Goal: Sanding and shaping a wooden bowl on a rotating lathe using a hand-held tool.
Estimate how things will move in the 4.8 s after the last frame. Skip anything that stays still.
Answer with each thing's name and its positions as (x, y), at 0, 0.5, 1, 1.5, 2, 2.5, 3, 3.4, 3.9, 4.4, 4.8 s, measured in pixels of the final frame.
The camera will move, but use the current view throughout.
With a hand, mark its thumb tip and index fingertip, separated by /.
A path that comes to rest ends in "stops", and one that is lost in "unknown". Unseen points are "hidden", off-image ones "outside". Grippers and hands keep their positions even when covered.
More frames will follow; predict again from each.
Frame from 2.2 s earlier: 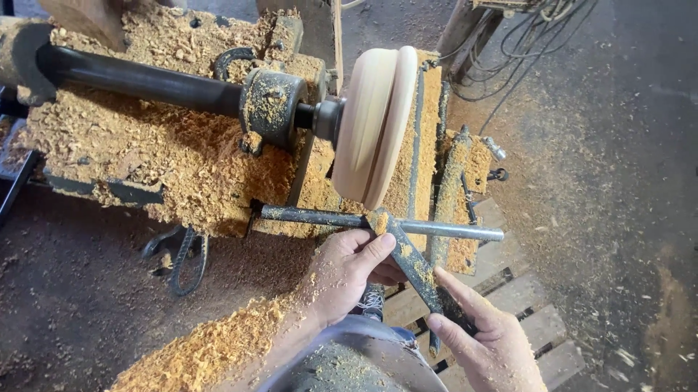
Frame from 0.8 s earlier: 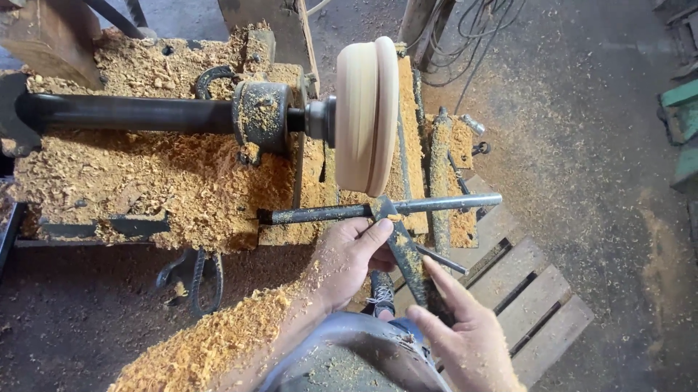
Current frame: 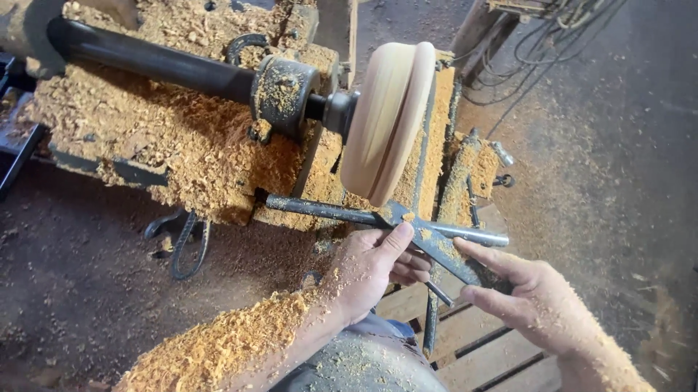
flat tapered turning chisel: (438, 246) (434, 243) (424, 259) (400, 269) (376, 279) (351, 282) (368, 282) (377, 276) (370, 275) (375, 275) (409, 263)
left hand: (409, 221)/(424, 256) (412, 224)/(425, 252) (399, 233)/(415, 247) (385, 237)/(386, 268) (374, 240)/(368, 268) (353, 254)/(315, 284) (360, 252)/(361, 274) (369, 250)/(380, 262) (363, 244)/(373, 262) (369, 248)/(377, 267) (393, 241)/(403, 259)
right hand: (465, 292)/(458, 244) (469, 289)/(458, 240) (443, 312)/(446, 259) (399, 328)/(421, 278) (341, 326)/(391, 268) (317, 338)/(374, 280) (349, 333)/(390, 282) (361, 330)/(397, 278) (348, 324)/(388, 274) (359, 329)/(396, 276) (415, 322)/(427, 266)

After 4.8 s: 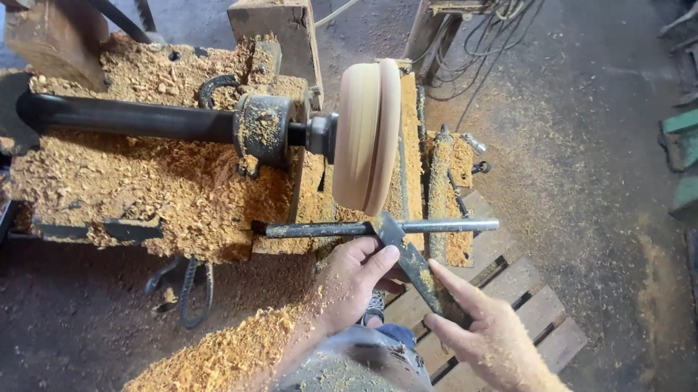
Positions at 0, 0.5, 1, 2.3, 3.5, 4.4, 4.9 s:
flat tapered turning chisel: (414, 265) (438, 241) (446, 237) (266, 333) (320, 221) (312, 233) (312, 233)
long flat steel scraper: (440, 183) (440, 183) (440, 183) (440, 183) (440, 183) (440, 183) (452, 200)
left hand: (396, 247)/(408, 261) (422, 232)/(440, 252) (432, 231)/(451, 240) (272, 318)/(274, 303) (326, 245)/(329, 227) unknown
right hand: (431, 320)/(431, 263) (478, 280)/(451, 234) (484, 277)/(464, 224) (401, 372)/(397, 343) unknown

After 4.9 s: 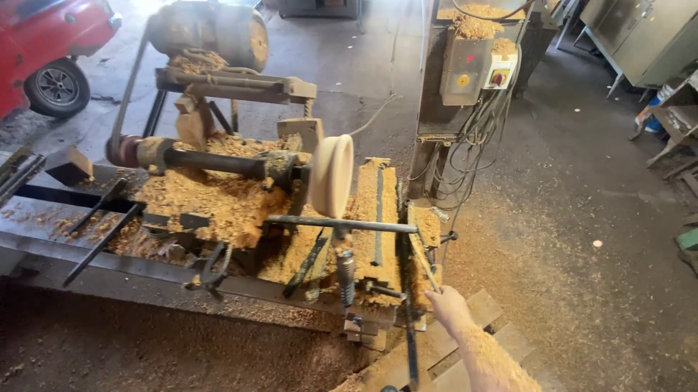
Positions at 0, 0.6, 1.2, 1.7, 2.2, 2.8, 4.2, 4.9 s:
long flat steel scraper: (423, 261) (466, 245) outside (355, 361) (367, 334) (368, 336) (363, 332) (366, 329)
right hand: (425, 293)/(430, 303) (508, 304)/(498, 301) outside (379, 342)/(349, 344) (348, 274)/(355, 270) (344, 251)/(339, 256) (339, 242)/(341, 244) (335, 249)/(336, 251)

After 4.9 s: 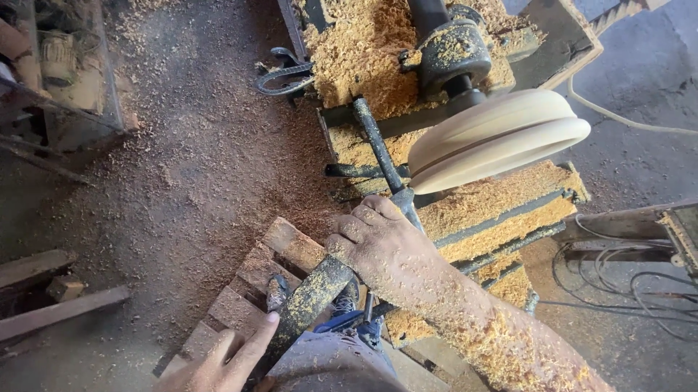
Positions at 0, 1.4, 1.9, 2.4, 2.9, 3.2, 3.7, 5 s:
long flat steel scraper: (329, 279) (327, 278) (331, 277) (330, 276) (327, 275) (324, 273) (308, 285) (322, 188)
left hand: (266, 372)/(271, 314) (250, 376)/(269, 317) (255, 383)/(270, 311) (259, 382)/(267, 314) (259, 383)/(267, 311) (262, 372)/(267, 310) (245, 369)/(253, 302) (268, 210)/(284, 187)
right hand: (335, 242)/(335, 243) (334, 237)/(336, 242) (341, 238)/(346, 242) (340, 237)/(343, 243) (329, 240)/(329, 243) (327, 239)/(324, 243) (305, 256)/(298, 248) (324, 380)/(338, 368)

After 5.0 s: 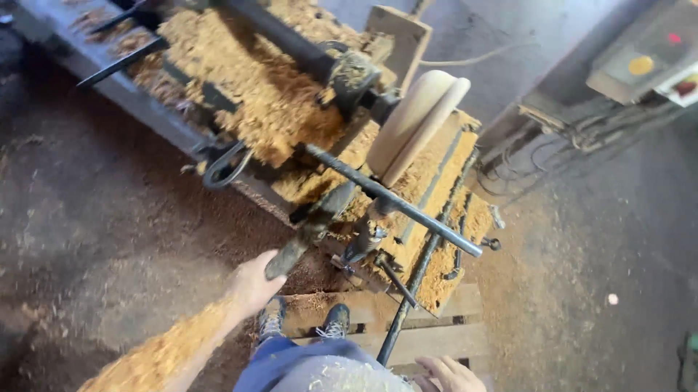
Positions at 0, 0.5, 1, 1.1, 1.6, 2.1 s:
long flat steel scraper: (311, 231) (359, 195) (348, 212) stops
left hand: (281, 278)/(278, 252) (354, 212)/(351, 196) (320, 216)/(321, 212) (312, 229)/(317, 217) (280, 265)/(280, 264) (323, 219)/(314, 218)

